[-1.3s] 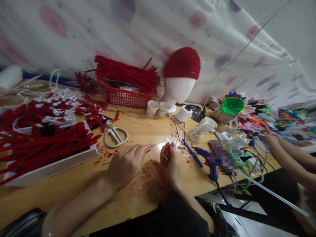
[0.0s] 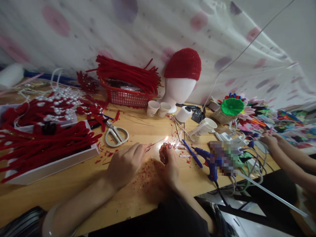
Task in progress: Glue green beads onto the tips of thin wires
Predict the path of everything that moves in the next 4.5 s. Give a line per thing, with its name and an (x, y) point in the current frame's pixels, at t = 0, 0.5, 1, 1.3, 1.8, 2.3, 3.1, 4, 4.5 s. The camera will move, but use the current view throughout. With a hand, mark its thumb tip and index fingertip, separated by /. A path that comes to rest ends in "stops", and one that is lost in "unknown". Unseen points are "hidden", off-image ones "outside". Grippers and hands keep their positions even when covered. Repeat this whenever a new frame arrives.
red lighter: (164, 153) (167, 153) (163, 155) (164, 153) (163, 151) (165, 150) (168, 149) (171, 146) (168, 148)
thin wire with red fuzz: (156, 143) (157, 143) (159, 138) (161, 137) (161, 138) (162, 148) (151, 133) (158, 144) (160, 144)
left hand: (145, 149)/(146, 150) (146, 150)/(147, 150) (145, 148)/(146, 154) (151, 150)/(154, 157) (154, 152)/(159, 154) (151, 152)/(149, 161) (135, 139)/(136, 142) (145, 151)/(144, 156) (145, 152)/(143, 157)
right hand: (168, 145)/(164, 156) (170, 144)/(165, 154) (150, 155)/(154, 156) (152, 153)/(150, 150) (152, 153)/(151, 154) (173, 142)/(175, 149) (163, 145)/(166, 152) (168, 146)/(171, 148) (163, 148)/(167, 149)

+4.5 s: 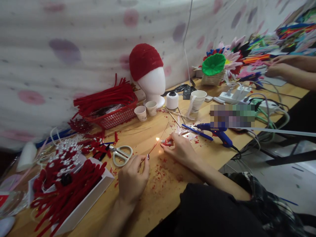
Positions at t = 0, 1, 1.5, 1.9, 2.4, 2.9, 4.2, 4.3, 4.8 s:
red lighter: (168, 142) (170, 141) (167, 144) (164, 150) (171, 141) (167, 145) (165, 148) (165, 146) (165, 149)
right hand: (164, 145)/(168, 144) (167, 142)/(170, 141) (163, 146)/(168, 145) (160, 152)/(165, 150) (168, 142)/(172, 142) (163, 147)/(168, 145) (161, 149)/(166, 148) (163, 147)/(168, 146) (159, 151)/(166, 147)

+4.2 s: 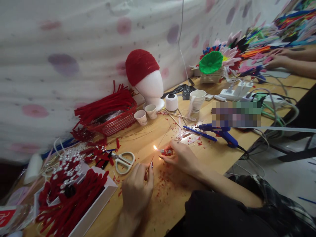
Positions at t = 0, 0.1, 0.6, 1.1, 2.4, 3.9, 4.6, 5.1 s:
red lighter: (167, 152) (167, 150) (167, 153) (173, 146) (170, 152) (166, 170) (198, 136) (215, 116)
thin wire with red fuzz: (157, 147) (157, 148) (158, 146) (150, 141) (159, 148) (155, 146) (156, 145) (164, 149)
left hand: (150, 167)/(150, 172) (150, 167)/(151, 172) (148, 166)/(148, 173) (140, 161)/(141, 169) (152, 168)/(151, 179) (152, 166)/(154, 174) (137, 162)/(131, 148) (148, 162)/(151, 171)
right hand: (163, 154)/(168, 152) (165, 152)/(170, 150) (162, 156)/(167, 151) (166, 149)/(172, 147) (167, 154)/(171, 153) (166, 162)/(157, 159) (177, 131)/(184, 140) (188, 111)/(194, 119)

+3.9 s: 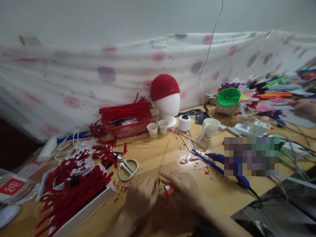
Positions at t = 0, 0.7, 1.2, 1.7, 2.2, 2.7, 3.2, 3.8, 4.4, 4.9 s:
red lighter: (169, 189) (209, 163) (229, 149) (223, 148) (199, 151) (195, 151) (192, 152) (181, 162) (178, 161) (175, 163)
thin wire with red fuzz: (162, 161) (165, 160) (173, 166) (170, 165) (167, 161) (166, 162) (165, 164) (160, 156) (161, 160) (161, 160)
left hand: (155, 180)/(155, 189) (143, 172)/(141, 156) (153, 175)/(153, 186) (155, 178)/(150, 185) (151, 175)/(152, 180) (150, 175)/(151, 180) (150, 175)/(151, 179) (142, 172)/(145, 172) (145, 174)/(147, 175) (146, 175)/(147, 176)
right hand: (170, 181)/(161, 175) (189, 153)/(194, 163) (205, 138)/(208, 146) (203, 138)/(206, 146) (182, 143)/(189, 154) (180, 145)/(183, 151) (177, 146)/(182, 154) (174, 158)/(182, 168) (176, 158)/(178, 167) (172, 161)/(175, 169)

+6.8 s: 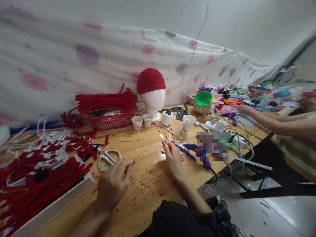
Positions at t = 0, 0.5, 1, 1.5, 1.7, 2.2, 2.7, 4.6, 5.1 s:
red lighter: (166, 144) (170, 144) (163, 149) (170, 145) (175, 144) (173, 145) (170, 145) (179, 149) (193, 161)
left hand: (131, 164)/(133, 164) (131, 164)/(133, 164) (131, 164)/(133, 164) (133, 161)/(132, 167) (134, 160)/(132, 167) stops
right hand: (164, 143)/(164, 150) (167, 142)/(165, 149) (159, 146)/(160, 153) (167, 142)/(166, 148) (172, 140)/(170, 146) (170, 142)/(169, 147) (166, 143)/(165, 145) (175, 151)/(172, 151) unknown

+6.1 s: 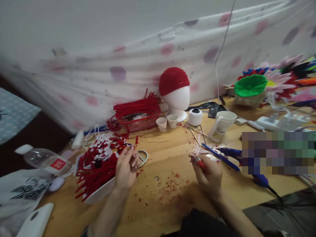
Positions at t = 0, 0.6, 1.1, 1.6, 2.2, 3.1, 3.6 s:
red lighter: (198, 162) (194, 174) (192, 178) (191, 178) (190, 177) (189, 177) (183, 173)
left hand: (140, 148)/(142, 151) (140, 137)/(139, 138) (143, 138)/(144, 133) (142, 137)/(142, 133) unknown
right hand: (192, 160)/(191, 164) (190, 169)/(189, 173) (190, 173)/(189, 177) (189, 173)/(188, 178) (190, 173)/(188, 178) (189, 172)/(187, 178) (182, 171)/(182, 176)

